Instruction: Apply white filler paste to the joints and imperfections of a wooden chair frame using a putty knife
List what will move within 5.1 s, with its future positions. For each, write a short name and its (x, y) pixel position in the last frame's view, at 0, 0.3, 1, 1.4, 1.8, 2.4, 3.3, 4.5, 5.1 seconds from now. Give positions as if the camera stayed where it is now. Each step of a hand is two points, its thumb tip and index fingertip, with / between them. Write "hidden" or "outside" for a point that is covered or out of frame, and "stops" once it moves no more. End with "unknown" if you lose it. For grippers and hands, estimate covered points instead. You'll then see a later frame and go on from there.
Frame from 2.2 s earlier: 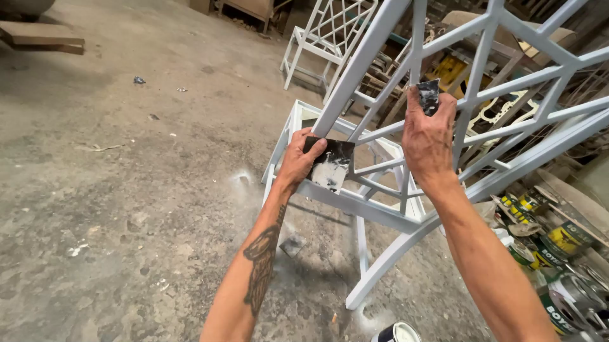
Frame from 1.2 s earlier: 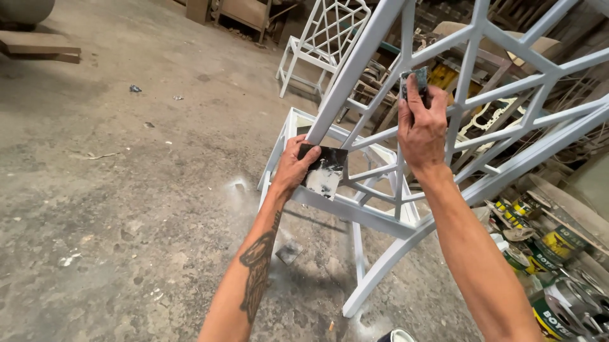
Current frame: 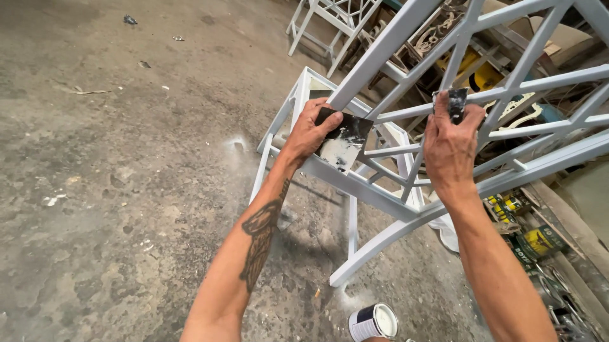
wide dark metal scraper plate with white filler: (343, 139) (342, 141) (342, 141) (342, 139) (342, 127) (377, 142) (363, 121) (363, 114) (365, 114)
narrow putty knife: (454, 104) (448, 118) (470, 87) (456, 113) (476, 126) (405, 159) (443, 126) (503, 90) (461, 89)
left hand: (344, 117)/(337, 118) (344, 118)/(337, 121) (345, 118)/(337, 121) (344, 118)/(337, 120) (339, 102)/(333, 103) (384, 117)/(378, 112) (365, 91)/(360, 82) (361, 87)/(357, 79) (361, 89)/(361, 80)
right hand: (434, 115)/(436, 86) (426, 129)/(433, 102) (449, 101)/(455, 74) (438, 122)/(439, 98) (462, 132)/(472, 110) (401, 182)/(399, 157) (434, 135)/(449, 118) (498, 111)/(492, 89) (464, 102)/(477, 109)

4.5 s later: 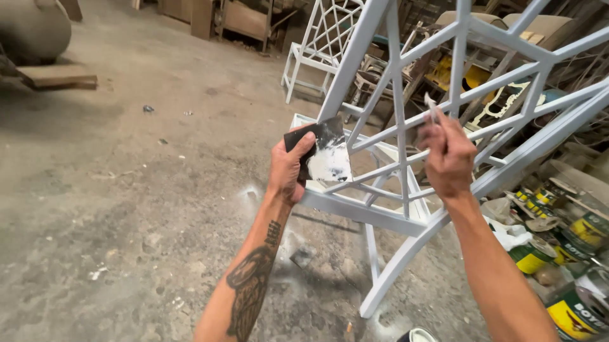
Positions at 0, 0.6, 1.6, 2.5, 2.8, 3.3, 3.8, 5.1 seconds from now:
wide dark metal scraper plate with white filler: (324, 152) (325, 152) (396, 256) outside outside outside outside (395, 334)
narrow putty knife: (432, 109) (406, 113) (428, 279) hidden hidden outside (421, 338) outside
left hand: (316, 132)/(314, 126) (314, 134)/(316, 126) (385, 245)/(383, 246) (411, 329)/(408, 330) (446, 322)/(444, 323) (416, 323)/(409, 323) (406, 322)/(392, 317) outside/(385, 338)
right hand: (432, 126)/(425, 110) (412, 123)/(423, 126) (427, 282)/(419, 285) outside outside outside (412, 339)/outside outside

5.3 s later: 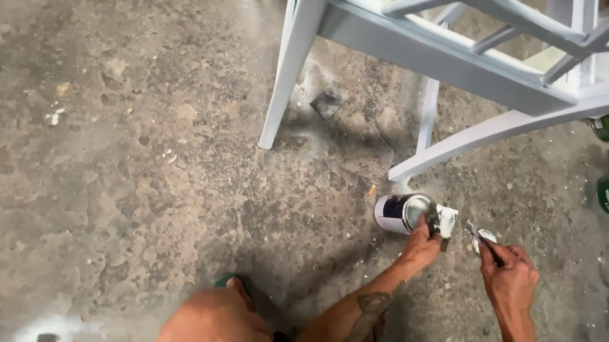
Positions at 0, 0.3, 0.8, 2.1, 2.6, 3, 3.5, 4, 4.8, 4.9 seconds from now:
wide dark metal scraper plate with white filler: (442, 222) (428, 221) (414, 223) (415, 226) (419, 229) (422, 214) (438, 216) (430, 207) (434, 191) (429, 191)
narrow putty knife: (481, 240) (461, 240) (436, 235) (425, 224) (423, 228) (439, 220) (443, 226) (442, 229) (452, 227) (450, 225)
left hand: (437, 237)/(435, 215) (430, 234)/(425, 210) (424, 240)/(416, 216) (418, 243)/(427, 223) (419, 248)/(429, 227) (430, 234)/(423, 213) (432, 232)/(433, 229) (429, 208)/(426, 215) (434, 189)/(429, 197) (430, 189)/(428, 195)
right hand: (483, 247)/(487, 242) (459, 247)/(463, 240) (439, 241)/(436, 232) (426, 232)/(421, 221) (426, 226)/(423, 224) (434, 224)/(444, 222) (453, 230)/(454, 236) (453, 228)/(454, 227) (461, 235)/(468, 238) (460, 229)/(467, 234)

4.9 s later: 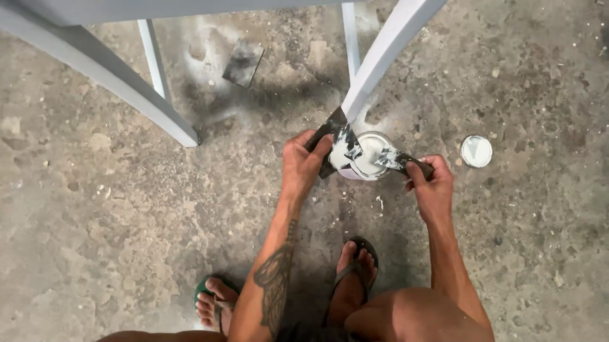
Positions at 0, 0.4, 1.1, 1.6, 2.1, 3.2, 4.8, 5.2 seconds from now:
wide dark metal scraper plate with white filler: (336, 143) (334, 148) (330, 152) (331, 140) (322, 136) (327, 119) (308, 143) (316, 133)
narrow putty knife: (398, 161) (404, 161) (407, 159) (405, 155) (403, 154) (472, 113) hidden (403, 162)
left hand: (337, 141)/(336, 148) (333, 136)/(325, 139) (320, 130)/(322, 131) (318, 128)/(318, 123) (314, 124)/(310, 113) (299, 105)/(286, 115) (317, 101)/(297, 83) (301, 120)/(297, 118)
right hand: (410, 162)/(419, 165) (406, 175)/(418, 165) (407, 170)/(408, 151) (410, 159)/(396, 159) (402, 162)/(400, 144) (485, 121)/(467, 95) unknown

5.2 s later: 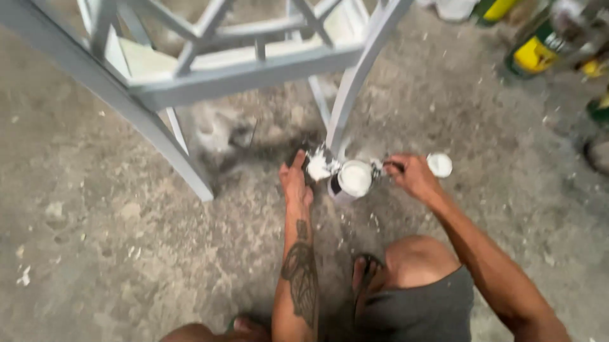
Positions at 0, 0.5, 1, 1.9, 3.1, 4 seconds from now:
wide dark metal scraper plate with white filler: (315, 161) (309, 163) (311, 165) (314, 164) (344, 162) (353, 130)
narrow putty knife: (385, 167) (362, 171) (359, 168) (365, 167) (399, 152) (418, 130)
left hand: (302, 153)/(298, 154) (290, 163)/(289, 164) (295, 162)/(294, 162) (304, 156)/(303, 156) (335, 146)/(328, 138) (352, 118)/(343, 112)
right hand: (389, 166)/(386, 162) (363, 175)/(361, 174) (360, 176)/(359, 174) (365, 171)/(365, 168) (399, 164)/(394, 151) (415, 142)/(412, 126)

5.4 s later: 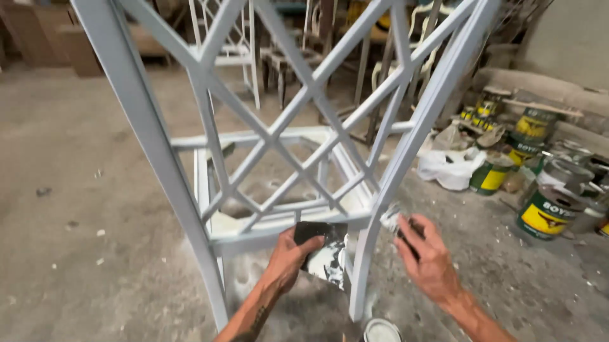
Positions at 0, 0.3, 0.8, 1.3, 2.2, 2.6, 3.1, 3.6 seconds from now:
wide dark metal scraper plate with white filler: (323, 252) (318, 205) (292, 196) (285, 193) (278, 192) (278, 191) (282, 194) (285, 194)
narrow putty knife: (399, 224) (429, 124) (466, 46) (459, 53) (483, 36) (470, 40) (419, 87) (485, 33)
left hand: (322, 239)/(323, 230) (317, 198)/(314, 180) (289, 184)/(284, 169) (282, 181)/(280, 167) (280, 176)/(274, 165) (278, 176)/(273, 164) (281, 177)/(278, 164) (282, 179)/(282, 164)
right hand: (398, 243)/(398, 219) (421, 141)/(437, 110) (451, 72)/(476, 29) (446, 81)/(462, 39) (482, 44)/(484, 30) (469, 43)/(466, 29) (420, 88)/(416, 74) (482, 39)/(481, 25)

